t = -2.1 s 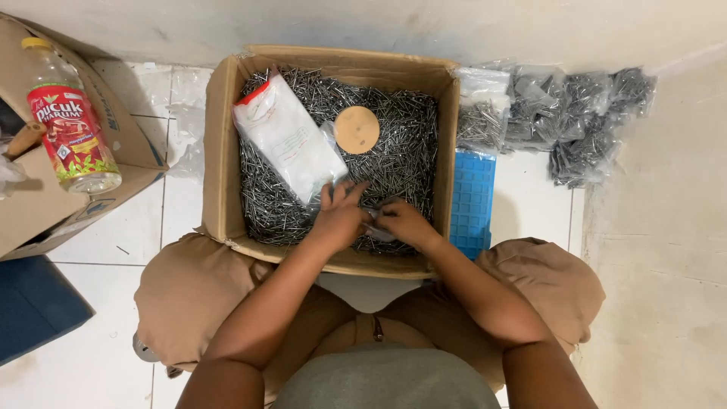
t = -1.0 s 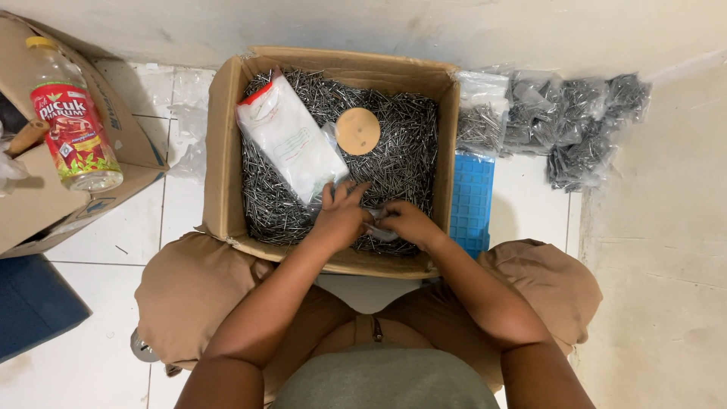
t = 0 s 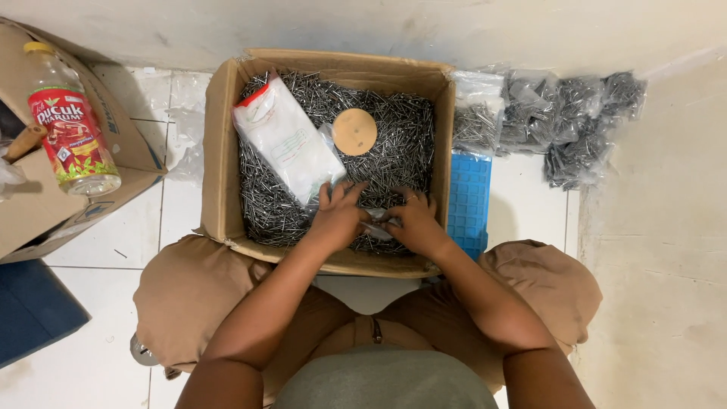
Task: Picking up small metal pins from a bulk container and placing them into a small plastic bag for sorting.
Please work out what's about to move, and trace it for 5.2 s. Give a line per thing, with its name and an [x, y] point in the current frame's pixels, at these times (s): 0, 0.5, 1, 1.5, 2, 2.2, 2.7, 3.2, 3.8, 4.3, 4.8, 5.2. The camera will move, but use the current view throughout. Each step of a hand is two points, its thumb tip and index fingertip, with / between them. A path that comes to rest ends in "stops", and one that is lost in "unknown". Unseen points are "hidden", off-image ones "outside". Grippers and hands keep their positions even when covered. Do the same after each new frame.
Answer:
right hand: [386, 223]/[384, 222] [414, 227]/[412, 226] [415, 224]/[414, 227] [386, 219]/[382, 212] [397, 211]/[384, 212] [419, 212]/[414, 212] [412, 234]/[408, 241] [410, 240]/[408, 237] [403, 214]/[400, 208] [395, 210]/[394, 207] [404, 210]/[402, 207] [404, 210]/[402, 203]

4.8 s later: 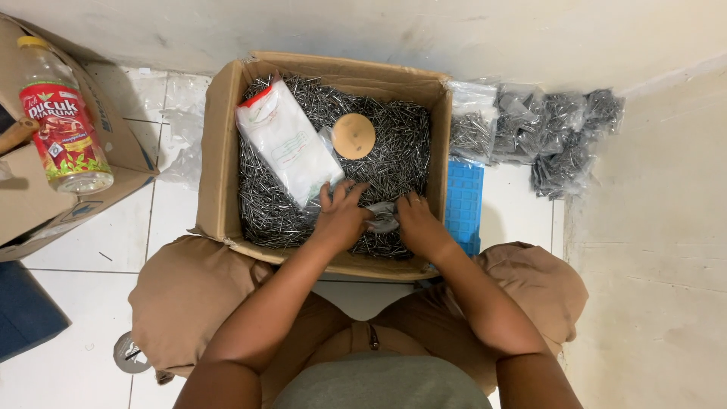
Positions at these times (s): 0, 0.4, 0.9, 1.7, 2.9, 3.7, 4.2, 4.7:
right hand: [402, 213]/[400, 210] [402, 213]/[400, 206] [400, 221]/[390, 219] [402, 247]/[406, 253] [396, 218]/[399, 215] [401, 252]/[401, 251] [407, 246]/[409, 256] [407, 245]/[408, 250]

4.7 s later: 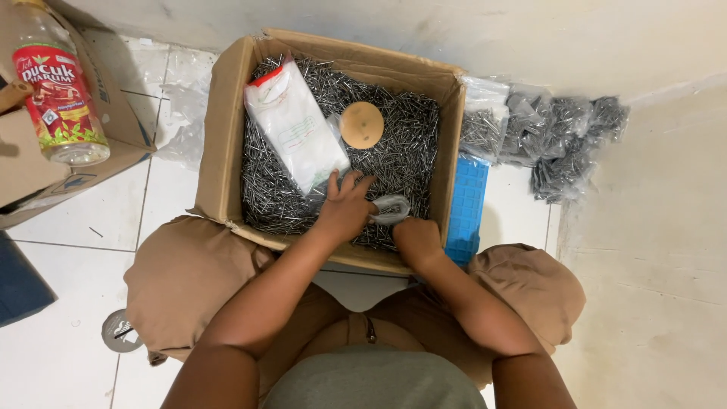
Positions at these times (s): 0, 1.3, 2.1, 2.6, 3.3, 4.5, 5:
right hand: [410, 237]/[410, 243] [404, 239]/[408, 247] [403, 235]/[397, 225] [413, 210]/[406, 204] [407, 209]/[403, 202] [401, 210]/[397, 208] [398, 240]/[399, 242]

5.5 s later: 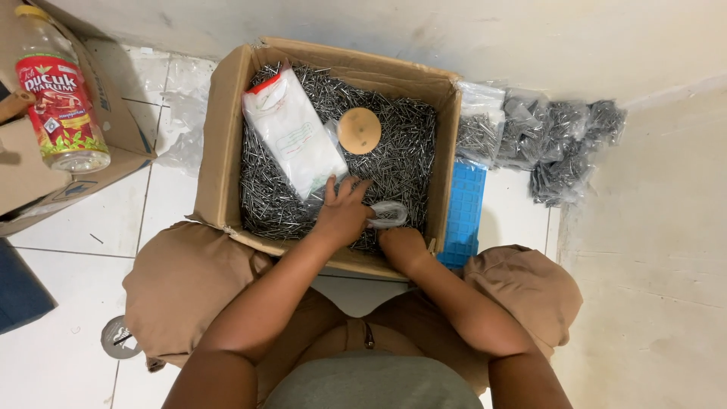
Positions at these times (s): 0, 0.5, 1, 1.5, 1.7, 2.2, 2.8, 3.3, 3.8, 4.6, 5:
right hand: [394, 244]/[392, 242] [407, 231]/[402, 226] [405, 216]/[399, 211] [404, 225]/[395, 212] [404, 220]/[394, 213] [399, 217]/[396, 212] [393, 257]/[390, 247] [398, 242]/[395, 239] [395, 242]/[392, 238] [411, 239]/[401, 228] [410, 219]/[408, 207]

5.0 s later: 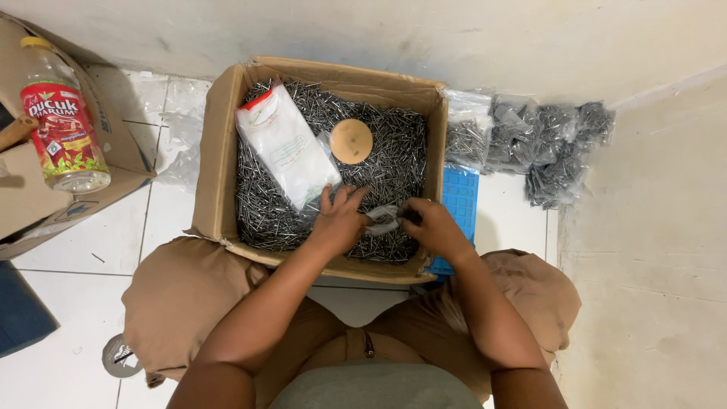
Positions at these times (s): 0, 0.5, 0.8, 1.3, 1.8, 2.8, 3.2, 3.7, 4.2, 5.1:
right hand: [403, 225]/[400, 215] [396, 223]/[392, 213] [398, 222]/[393, 213] [397, 220]/[393, 212] [403, 250]/[394, 241] [393, 220]/[387, 218] [398, 250]/[391, 246] [394, 252]/[397, 259] [392, 263]/[391, 250] [394, 220]/[390, 211]

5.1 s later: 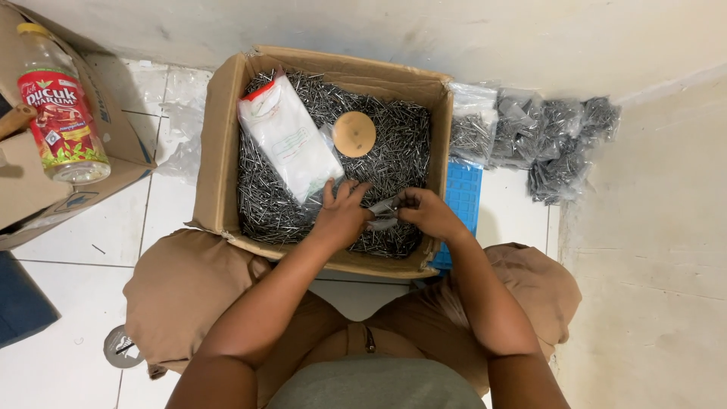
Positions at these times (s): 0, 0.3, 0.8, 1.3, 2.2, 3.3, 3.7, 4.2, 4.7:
right hand: [398, 214]/[393, 205] [395, 214]/[392, 206] [397, 216]/[393, 209] [395, 215]/[391, 208] [393, 216]/[388, 210] [408, 244]/[407, 250] [407, 242]/[405, 245] [399, 220]/[397, 212] [399, 219]/[398, 213]

